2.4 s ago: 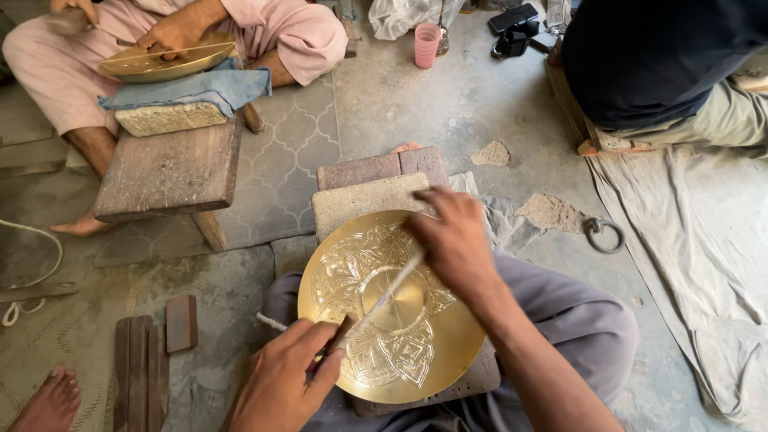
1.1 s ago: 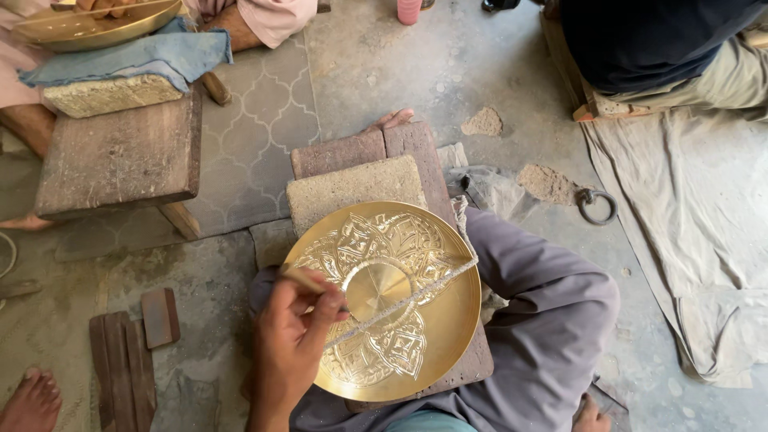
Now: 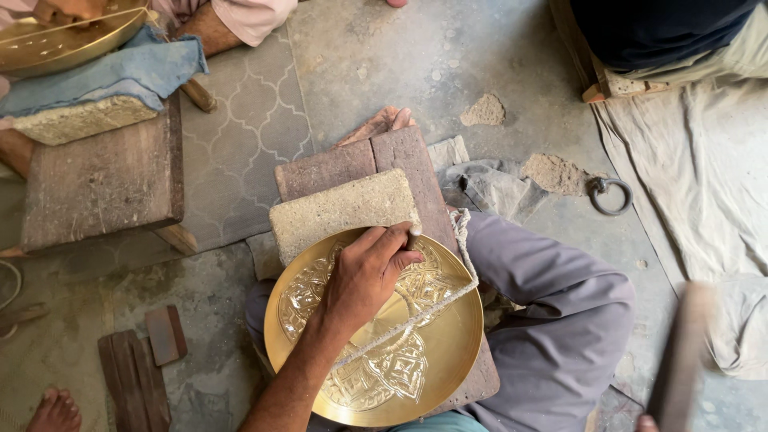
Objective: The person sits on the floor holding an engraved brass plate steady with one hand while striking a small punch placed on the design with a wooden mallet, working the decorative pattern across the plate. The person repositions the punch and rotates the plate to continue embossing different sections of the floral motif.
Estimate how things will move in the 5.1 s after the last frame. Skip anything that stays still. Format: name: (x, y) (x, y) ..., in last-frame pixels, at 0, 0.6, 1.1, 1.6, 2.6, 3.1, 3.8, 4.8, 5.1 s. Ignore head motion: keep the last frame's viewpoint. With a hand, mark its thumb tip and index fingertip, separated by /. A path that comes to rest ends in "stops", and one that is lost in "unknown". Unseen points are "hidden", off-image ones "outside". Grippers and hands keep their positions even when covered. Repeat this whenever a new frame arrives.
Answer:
small metal punch: (410, 234) (421, 244) (392, 245) (388, 252) (397, 241) (396, 242) (401, 242) (398, 245) (396, 252)
wooden mallet stick: (676, 366) (541, 218) (531, 206) (541, 213) (521, 197) (514, 200) (558, 175) (526, 214) (539, 215)
left hand: (420, 259)/(410, 229) (414, 255)/(417, 242) (410, 255)/(398, 239) (406, 253)/(395, 245) (408, 257)/(396, 236) stops
right hand: (620, 369)/(660, 374) (550, 227)/(562, 192) (541, 206)/(532, 169) (548, 218)/(514, 175) (527, 202)/(524, 169) (531, 215)/(526, 175) (532, 228)/(540, 181) (541, 226)/(525, 186) (535, 207)/(521, 185)

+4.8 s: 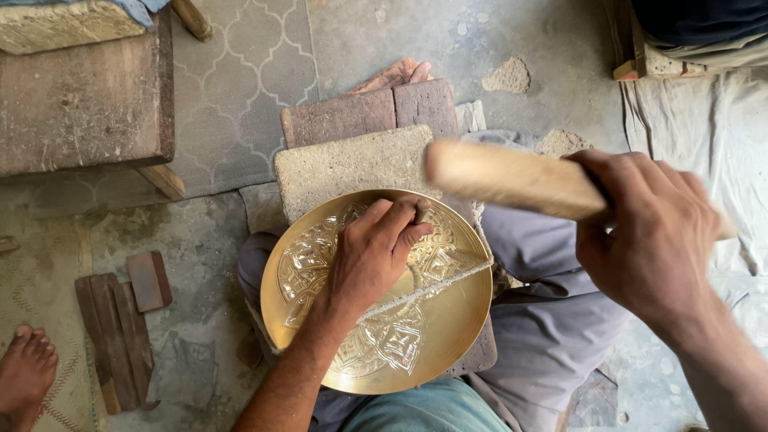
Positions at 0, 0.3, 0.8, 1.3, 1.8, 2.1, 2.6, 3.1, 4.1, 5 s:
engraved brass plate: (377, 290) (377, 290) (377, 290) (377, 290) (377, 290) (377, 290) (377, 290) (377, 290) (375, 295) (398, 299)
small metal punch: (421, 212) (419, 219) (415, 221) (422, 213) (424, 214) (423, 214) (420, 221) (422, 225) (256, 340) (353, 280)
wooden mallet stick: (574, 192) (592, 194) (592, 199) (582, 168) (564, 180) (566, 180) (588, 197) (594, 209) (508, 321) (534, 215)
white rope: (390, 305) (390, 305) (390, 305) (390, 305) (390, 305) (390, 305) (390, 305) (390, 305) (375, 309) (376, 263)
left hand: (429, 229)/(420, 207) (430, 231)/(421, 205) (427, 232)/(417, 206) (428, 232)/(420, 211) (428, 236)/(421, 213) (428, 235)/(422, 210) (428, 237)/(420, 213) (427, 241)/(426, 213) (271, 358)/(267, 331) (361, 299)/(350, 274)
right hand: (588, 207)/(580, 160) (587, 185)/(578, 158) (572, 186)/(564, 161) (573, 183)/(596, 158) (568, 185)/(574, 162) (576, 192)/(579, 158) (582, 196)/(583, 166) (579, 207)/(577, 190) (474, 334)/(494, 300) (514, 272)/(515, 201)

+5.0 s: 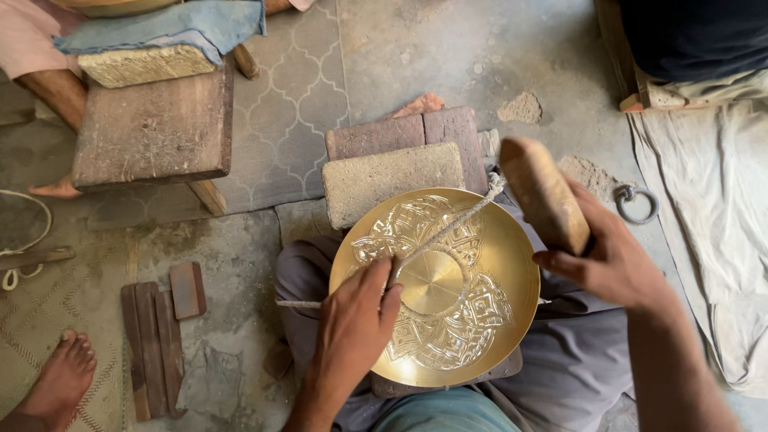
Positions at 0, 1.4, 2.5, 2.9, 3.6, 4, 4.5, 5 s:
small metal punch: (394, 269) (381, 212) (404, 206) (391, 208) (401, 207) (408, 203) (397, 206) (401, 203)
wooden mallet stick: (554, 210) (505, 141) (558, 176) (547, 165) (556, 162) (539, 168) (540, 159) (520, 150)
left hand: (401, 285)/(390, 263) (403, 214)/(386, 207) (412, 216)/(404, 192) (409, 213)/(394, 204) (414, 213)/(397, 201) (417, 218)/(408, 193) (412, 214)/(395, 202) (412, 212)/(397, 200)
right hand: (539, 260)/(536, 199) (527, 172)/(512, 103) (557, 174)/(542, 140) (567, 175)/(543, 130) (555, 162)/(521, 129) (560, 187)/(538, 149) (569, 181)/(555, 128) (549, 163)/(527, 121)

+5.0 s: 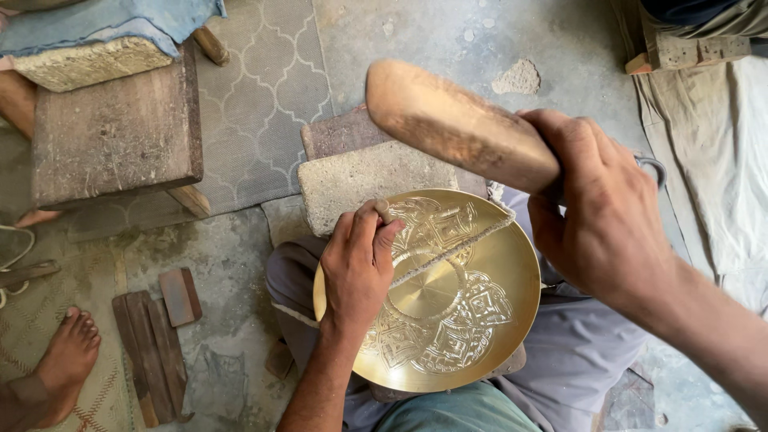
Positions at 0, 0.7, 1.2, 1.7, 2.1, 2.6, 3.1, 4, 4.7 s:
wooden mallet stick: (516, 152) (532, 168) (521, 165) (519, 161) (548, 179) (511, 156) (555, 188) (575, 180) (545, 178)
right hand: (550, 167)/(524, 119) (560, 192)/(545, 146) (539, 178)/(523, 128) (561, 189)/(528, 140) (560, 183)/(536, 136) (547, 175)/(515, 126) (550, 190)/(519, 146) (546, 180)/(524, 133) (542, 181)/(511, 138)

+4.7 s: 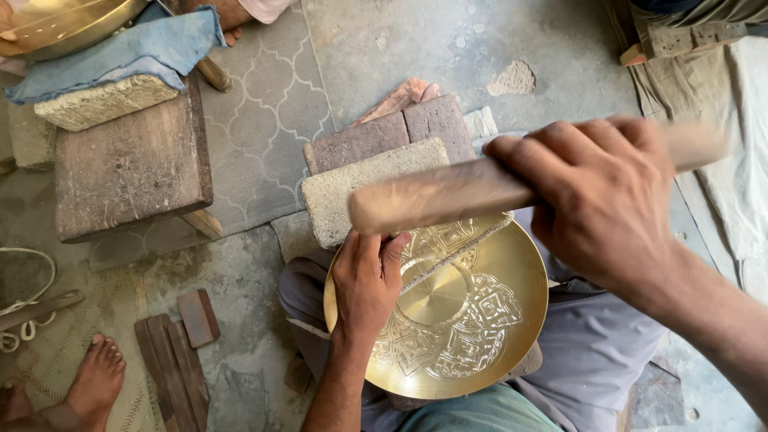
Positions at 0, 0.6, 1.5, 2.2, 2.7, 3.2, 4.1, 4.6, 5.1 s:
small metal punch: (388, 230) (385, 229) (323, 271) (381, 241) hidden hidden hidden hidden hidden
wooden mallet stick: (538, 178) (505, 157) (618, 291) (570, 256) (564, 250) (506, 241) (550, 254) (516, 246) (546, 237)
left hand: (406, 237)/(388, 230) (405, 236)/(387, 229) (349, 279)/(331, 263) (404, 244)/(384, 229) (397, 245)/(386, 235) (398, 247)/(387, 241) (398, 249)/(387, 237) (397, 249)/(387, 246) (393, 253)/(384, 251)
right hand: (535, 181)/(501, 142) (529, 170)/(502, 127) (594, 315)/(621, 300) (596, 288)/(586, 198) (549, 247)/(482, 204) (549, 258)/(483, 200) (549, 253)/(487, 211) (547, 260)/(489, 197) (571, 252)/(510, 193)

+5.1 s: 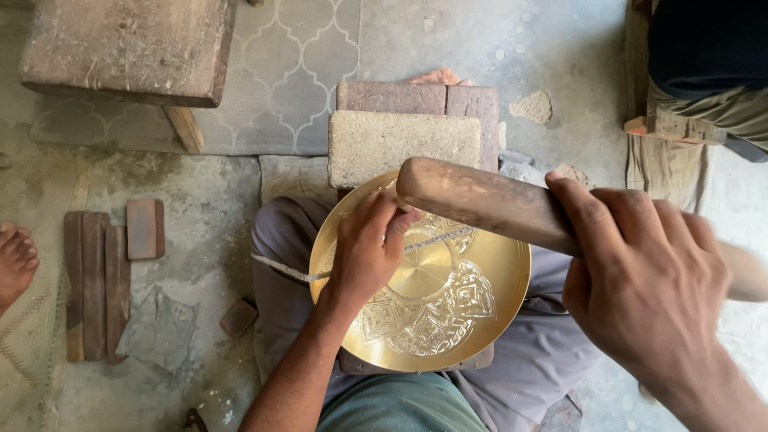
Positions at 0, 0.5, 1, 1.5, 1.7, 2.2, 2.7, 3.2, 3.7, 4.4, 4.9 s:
small metal punch: hidden (398, 201) hidden hidden hidden hidden (387, 194) hidden hidden (388, 415) outside
wooden mallet stick: (582, 228) (575, 212) (579, 224) (571, 223) (569, 226) (542, 226) (548, 214) (546, 215) (556, 228) (502, 384) (482, 408)
left hand: (415, 209)/(407, 204) (412, 210)/(400, 195) (408, 210)/(398, 203) (405, 206)/(398, 194) (406, 207)/(397, 199) (403, 204)/(397, 194) (397, 201)/(390, 194) (393, 200)/(386, 185) (394, 200)/(386, 181) (386, 397)/(392, 389) outside
right hand: (595, 250)/(567, 176) (591, 229)/(574, 160) (583, 231)/(547, 162) (571, 227)/(535, 164) (562, 224)/(540, 159) (561, 233)/(539, 175) (572, 240)/(560, 160) (548, 220)/(518, 155) (553, 231)/(524, 164) (508, 384)/(515, 366) outside/(436, 413)

